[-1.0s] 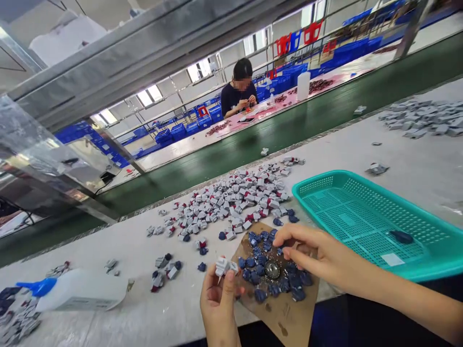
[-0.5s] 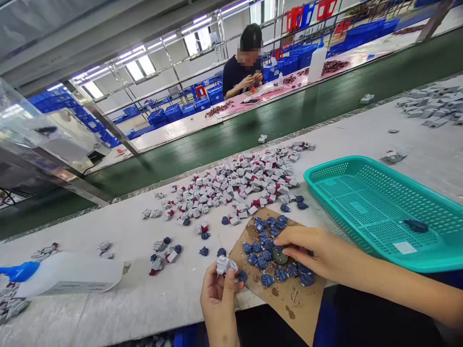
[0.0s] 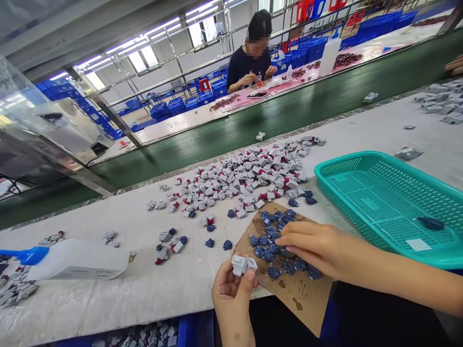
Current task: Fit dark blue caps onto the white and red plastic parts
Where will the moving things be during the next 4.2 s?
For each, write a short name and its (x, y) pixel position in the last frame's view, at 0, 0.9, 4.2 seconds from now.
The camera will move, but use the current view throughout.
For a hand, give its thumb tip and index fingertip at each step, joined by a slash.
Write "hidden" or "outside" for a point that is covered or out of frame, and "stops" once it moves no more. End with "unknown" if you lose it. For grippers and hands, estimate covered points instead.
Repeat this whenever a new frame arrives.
white and red plastic part: (243, 264) (271, 274) hidden
dark blue plastic piece: (430, 223) (430, 223) (383, 195)
left hand: (254, 265)/(238, 255) (286, 275)/(266, 267) (227, 170)/(219, 167)
right hand: (290, 246)/(277, 250) (287, 271)/(291, 278) (385, 189)/(384, 197)

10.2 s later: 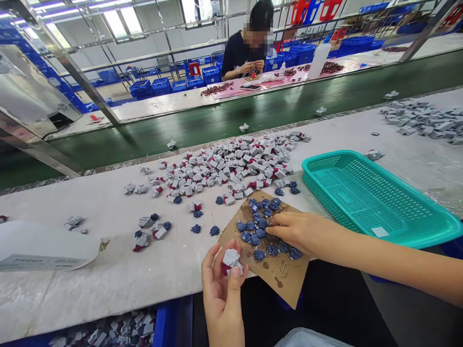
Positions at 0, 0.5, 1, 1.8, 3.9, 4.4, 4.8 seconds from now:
white and red plastic part: (231, 261) (241, 259) (251, 262) (254, 265) hidden hidden hidden
dark blue cap: (286, 235) (271, 236) (267, 259) (268, 267) hidden hidden hidden
left hand: (231, 260)/(218, 246) (248, 259)/(237, 246) (261, 262)/(245, 254) (253, 270)/(251, 254) (163, 143)/(166, 136) (190, 145)/(193, 139) (200, 165)/(202, 153)
right hand: (281, 232)/(271, 234) (277, 238)/(260, 228) (267, 261)/(269, 266) (265, 268)/(272, 267) unknown

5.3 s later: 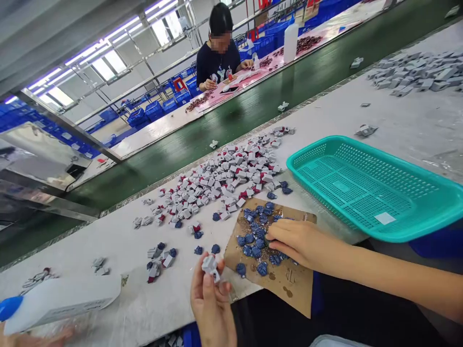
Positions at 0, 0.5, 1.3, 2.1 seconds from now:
white and red plastic part: (211, 267) (238, 267) (253, 283) (243, 289)
dark blue cap: hidden hidden (268, 272) (261, 290)
left hand: (209, 269)/(205, 257) (243, 268)/(222, 250) (266, 281)/(248, 273) (249, 282)/(258, 275)
right hand: (273, 239)/(277, 247) (269, 239)/(260, 232) (269, 274)/(274, 280) (259, 301)/(264, 293)

